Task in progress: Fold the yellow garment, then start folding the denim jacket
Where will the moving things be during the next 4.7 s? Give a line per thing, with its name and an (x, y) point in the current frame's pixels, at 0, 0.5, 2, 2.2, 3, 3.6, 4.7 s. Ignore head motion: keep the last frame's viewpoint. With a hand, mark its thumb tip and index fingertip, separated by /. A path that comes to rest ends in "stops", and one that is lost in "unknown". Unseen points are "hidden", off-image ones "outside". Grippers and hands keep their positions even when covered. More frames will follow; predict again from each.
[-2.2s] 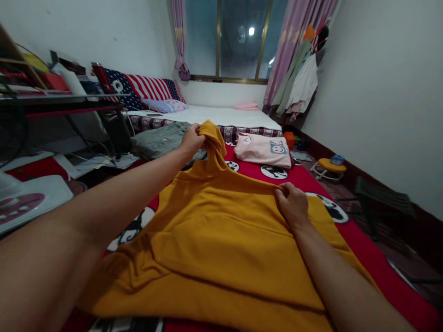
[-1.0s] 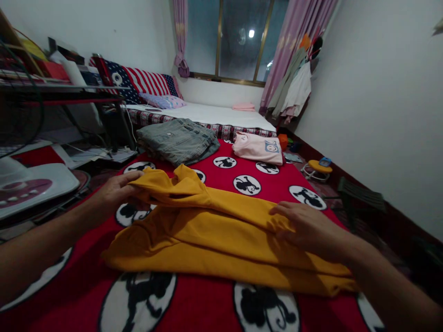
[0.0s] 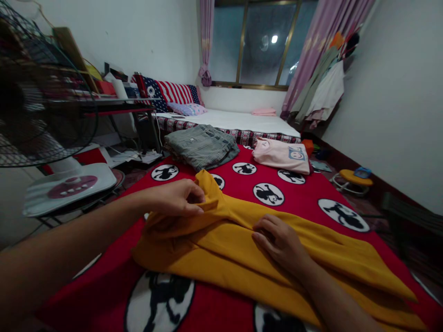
yellow garment: (246, 247) (244, 251) (239, 239) (237, 245) (237, 210) (239, 201) (265, 194)
left hand: (201, 219)/(197, 219) (209, 186)/(202, 175) (209, 189)/(209, 188) (210, 214)/(198, 214) (215, 172)/(213, 157) (185, 178)/(193, 173) (220, 173)/(220, 173)
right hand: (255, 233)/(254, 233) (255, 233)/(254, 232) (374, 225)/(357, 219) (357, 253)/(350, 252) (332, 195)/(338, 182) (219, 239)/(206, 236) (342, 138)/(327, 139)

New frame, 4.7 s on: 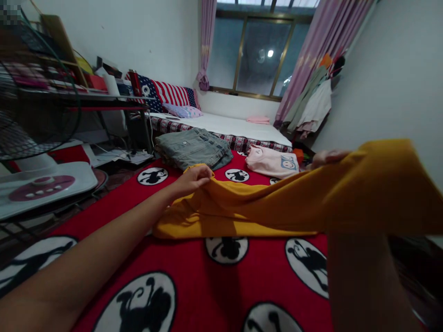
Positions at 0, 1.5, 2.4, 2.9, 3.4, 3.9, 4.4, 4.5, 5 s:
yellow garment: (256, 205) (243, 206) stops
left hand: (212, 180)/(212, 180) (213, 171)/(217, 172) (226, 185)/(232, 184) (190, 169)/(193, 165) (174, 165)/(182, 162) (190, 187)/(198, 190) (245, 225)/(246, 204) stops
right hand: (334, 153)/(320, 152) (302, 187)/(306, 178) (271, 194)/(268, 189) (249, 202)/(246, 197) (251, 202)/(248, 199) (251, 202)/(248, 199) (281, 197)/(284, 191) (291, 200)/(301, 195) (297, 207)/(310, 212)

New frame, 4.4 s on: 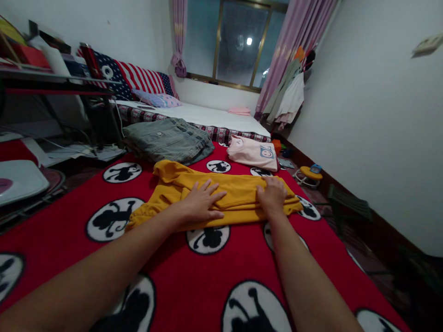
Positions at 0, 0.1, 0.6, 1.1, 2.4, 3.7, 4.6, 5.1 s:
yellow garment: (221, 196) (221, 196) (222, 197) (242, 196) (201, 199) (199, 201) (202, 200) (190, 182)
left hand: (226, 214)/(227, 194) (226, 216)/(227, 194) (228, 216)/(227, 193) (235, 216)/(237, 202) (193, 174)/(194, 178) (200, 206)/(201, 188) (213, 208)/(211, 180) (187, 180)/(189, 169)
right hand: (259, 185)/(262, 179) (268, 186)/(277, 181) (274, 193)/(285, 196) (314, 172)/(321, 174) (201, 231)/(199, 227) (210, 197)/(211, 189) (227, 185)/(226, 182) (221, 178)/(230, 165)

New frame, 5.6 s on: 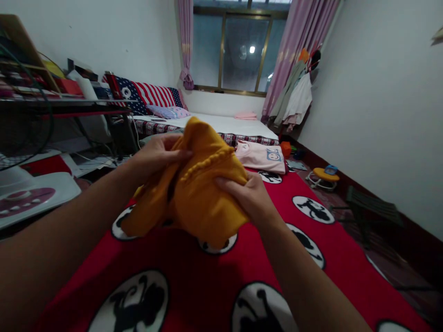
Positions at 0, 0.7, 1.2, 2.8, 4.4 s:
yellow garment: (197, 184) (258, 192) (260, 192) hidden (260, 152)
denim jacket: (156, 140) (156, 140) (156, 140) (156, 140) (186, 149)
left hand: (194, 148)/(193, 139) (231, 190)/(229, 184) (228, 186)/(228, 184) (226, 185)/(227, 182) (174, 149)/(158, 132)

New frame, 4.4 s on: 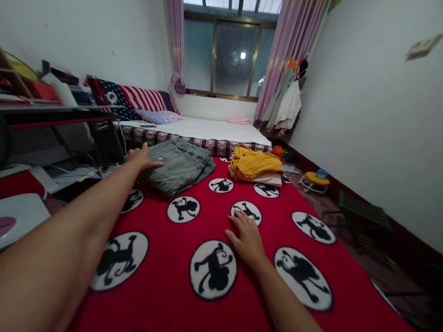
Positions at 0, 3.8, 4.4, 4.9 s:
denim jacket: (176, 165) (218, 248) (225, 222) (226, 243)
left hand: (164, 163)/(145, 145) (186, 209)/(180, 191) (198, 204)/(205, 192) (211, 283)/(215, 222)
right hand: (227, 230)/(228, 217) (233, 219)/(239, 204) (251, 215)/(255, 199) (240, 257)/(231, 237)

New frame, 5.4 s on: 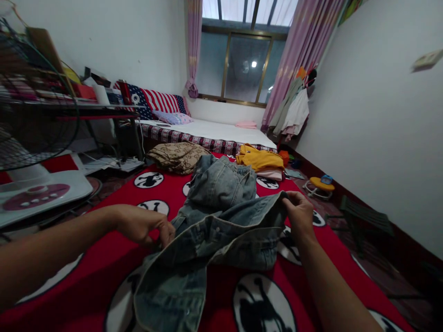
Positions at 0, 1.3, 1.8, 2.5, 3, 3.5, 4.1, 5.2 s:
denim jacket: (215, 231) (208, 225) (214, 220) (213, 222) (216, 224) (224, 232) (230, 216) (225, 208)
right hand: (281, 196)/(283, 195) (275, 184)/(271, 179) (245, 176)/(244, 175) (269, 202)/(255, 189) unknown

